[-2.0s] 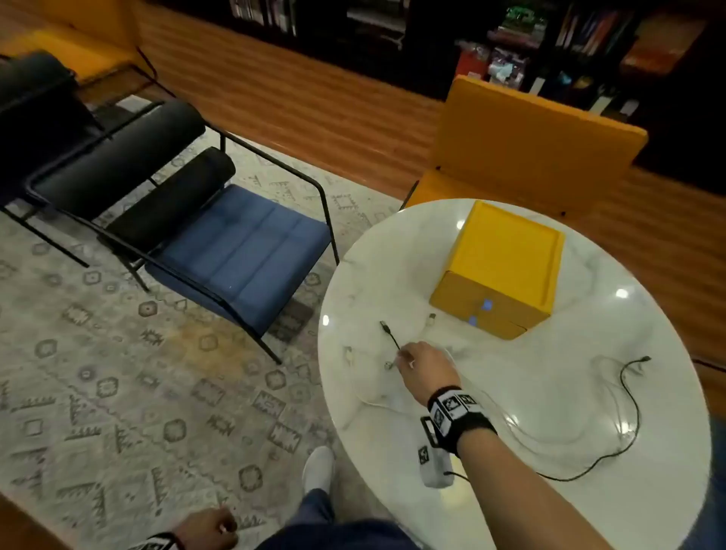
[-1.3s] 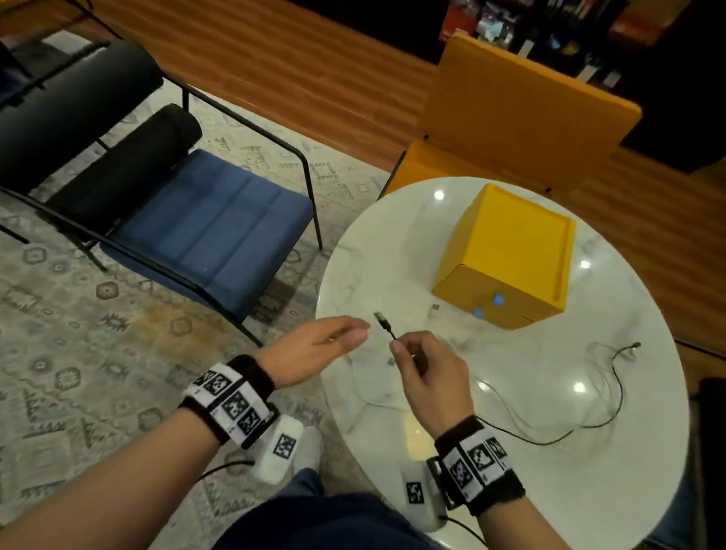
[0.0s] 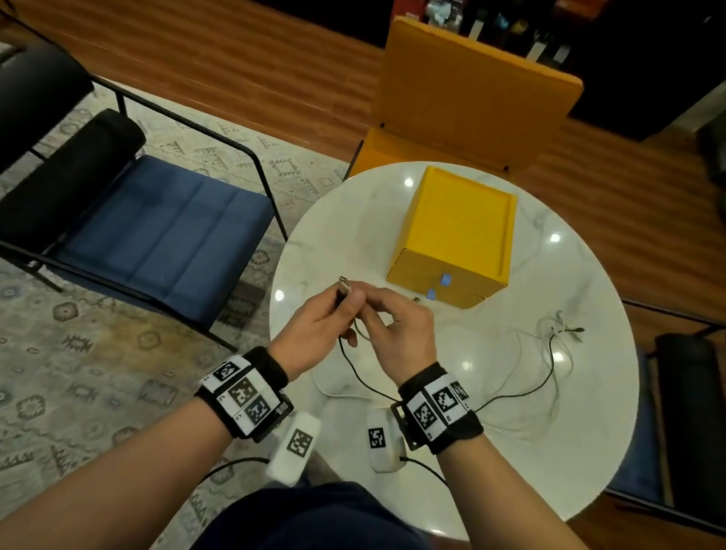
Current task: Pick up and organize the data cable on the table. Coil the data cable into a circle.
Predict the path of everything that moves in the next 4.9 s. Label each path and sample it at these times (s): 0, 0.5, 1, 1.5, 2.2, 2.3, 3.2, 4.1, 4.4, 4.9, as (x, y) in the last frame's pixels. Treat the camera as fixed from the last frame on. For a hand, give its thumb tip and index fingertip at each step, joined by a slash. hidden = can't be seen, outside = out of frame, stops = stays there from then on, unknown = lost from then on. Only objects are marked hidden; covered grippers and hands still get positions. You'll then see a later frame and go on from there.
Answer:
black and white data cables: (482, 391) (465, 396) (453, 405) (451, 403) (482, 390) (481, 387) (438, 396) (430, 353) (470, 340) (424, 296)
left hand: (358, 289)/(377, 299) (301, 327)/(298, 365) (309, 335)/(295, 341) (303, 314)/(298, 340) (317, 292)/(316, 338) (315, 303)/(307, 338) (449, 322)/(436, 336) (434, 332)/(408, 255) (461, 351)/(447, 377) (470, 291)/(439, 296)
right hand: (360, 301)/(354, 288) (314, 341)/(319, 340) (342, 344)/(349, 343) (338, 355)/(346, 346) (391, 309)/(399, 318) (383, 318)/(403, 322) (439, 373)/(442, 368) (450, 360)/(444, 361) (472, 346)/(462, 330) (457, 334)/(431, 310)

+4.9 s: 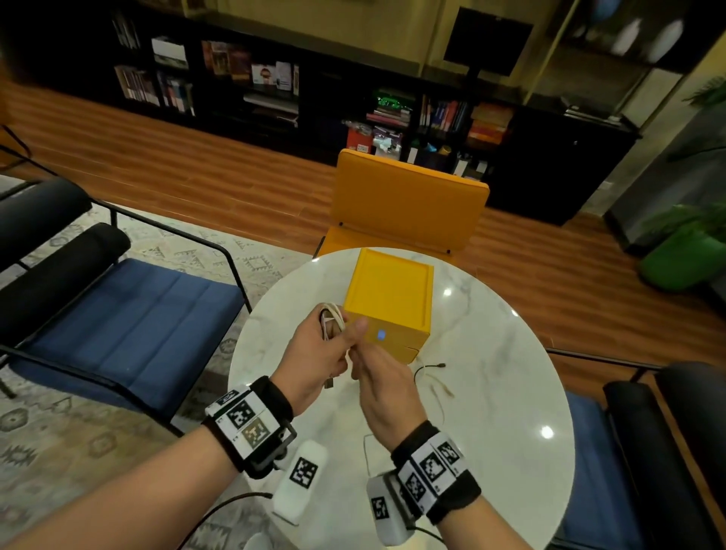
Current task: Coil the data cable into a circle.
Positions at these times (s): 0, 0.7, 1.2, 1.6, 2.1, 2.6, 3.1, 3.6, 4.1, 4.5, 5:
black and white data cables: (336, 329) (331, 360) (387, 328) (371, 315) (359, 316) (343, 317) (390, 333) (378, 328) (362, 322) (343, 314) (379, 372)
left hand: (363, 319)/(347, 328) (297, 265)/(301, 294) (410, 342)/(383, 349) (383, 306)/(381, 337) (378, 296)/(386, 325) (329, 255)/(340, 288) (428, 319)/(403, 348) (398, 316)/(408, 341) (388, 300)/(392, 319) (348, 266)/(353, 299) (399, 309)/(401, 363)
right hand: (363, 357)/(345, 342) (372, 419)/(364, 403) (404, 302)/(401, 300) (397, 323)/(388, 300) (382, 339)/(388, 299) (371, 395)/(363, 356) (411, 314)/(405, 310) (409, 314)/(404, 306) (380, 350)/(377, 305) (371, 393)/(362, 370) (396, 358)/(389, 350)

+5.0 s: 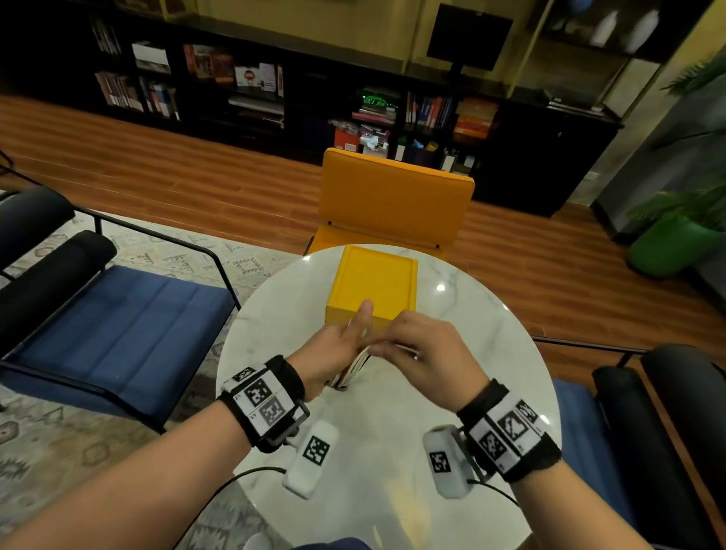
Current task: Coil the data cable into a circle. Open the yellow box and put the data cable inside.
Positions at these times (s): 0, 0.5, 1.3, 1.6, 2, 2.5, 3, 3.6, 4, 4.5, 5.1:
black and white data cables: (356, 363) (358, 359) (371, 377) (383, 394) (381, 384) (370, 375) (411, 383) (389, 353) (346, 372) (346, 374) (347, 367)
yellow box drawer: (365, 345) (365, 345) (365, 345) (365, 345) (365, 345) (365, 345) (363, 341) (359, 353) stops
left hand: (374, 300)/(379, 354) (387, 371)/(382, 369) (386, 397)/(371, 377) (398, 362)/(390, 387) (384, 363)/(382, 372) (370, 351)/(359, 359) (362, 338)/(357, 350) (354, 380)/(359, 386) (352, 388)/(357, 397) (352, 385)/(357, 392) (352, 381)/(357, 390)
right hand: (372, 348)/(365, 340) (361, 343)/(371, 328) (387, 382)/(395, 378) (401, 385)/(402, 382) (389, 380)/(396, 377) (370, 381)/(367, 354) (417, 397)/(418, 382) (397, 363)/(397, 349) (351, 371)/(349, 365) (354, 375)/(356, 379) (358, 377)/(360, 375)

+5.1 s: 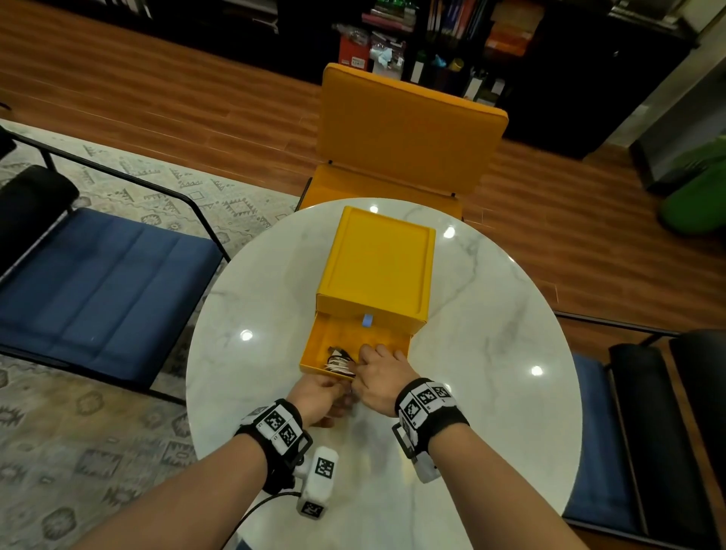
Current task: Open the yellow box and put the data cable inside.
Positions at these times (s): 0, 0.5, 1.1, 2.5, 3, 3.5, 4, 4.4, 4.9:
black and white data cables: (341, 363) (340, 360) (344, 353) (364, 319) (366, 319) hidden hidden hidden (364, 325)
yellow box drawer: (355, 349) (355, 348) (355, 346) (362, 328) (362, 328) (365, 326) (365, 327) (365, 326) (363, 332)
left hand: (347, 382)/(352, 393) (347, 382)/(350, 395) (347, 380)/(350, 394) (329, 288)/(335, 284) stops
right hand: (355, 379)/(357, 371) (366, 386)/(353, 361) (368, 377)/(357, 367) (393, 342)/(392, 334) (398, 334)/(399, 327) (393, 327)/(405, 320) (387, 335)/(408, 338) (356, 326)/(353, 337) (354, 363)/(364, 346)

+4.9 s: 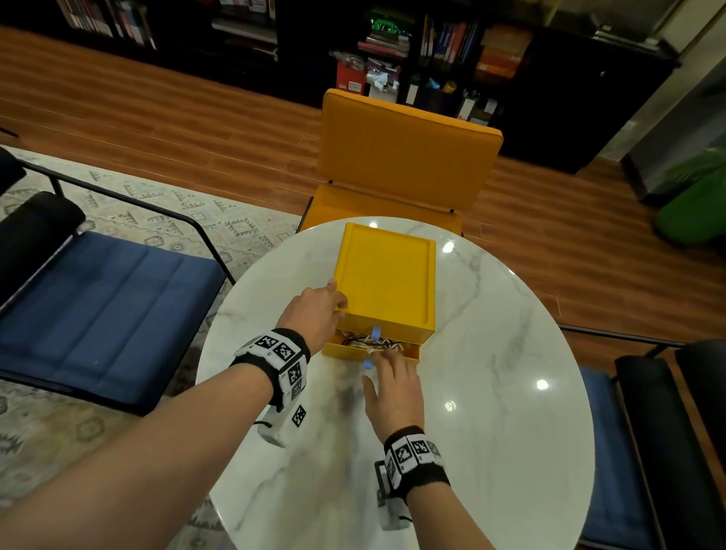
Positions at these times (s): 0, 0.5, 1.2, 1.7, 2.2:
right hand: (363, 382)/(372, 365) (345, 362)/(347, 357) (337, 370)/(324, 338) (350, 355)/(360, 349) (344, 385)/(333, 346)

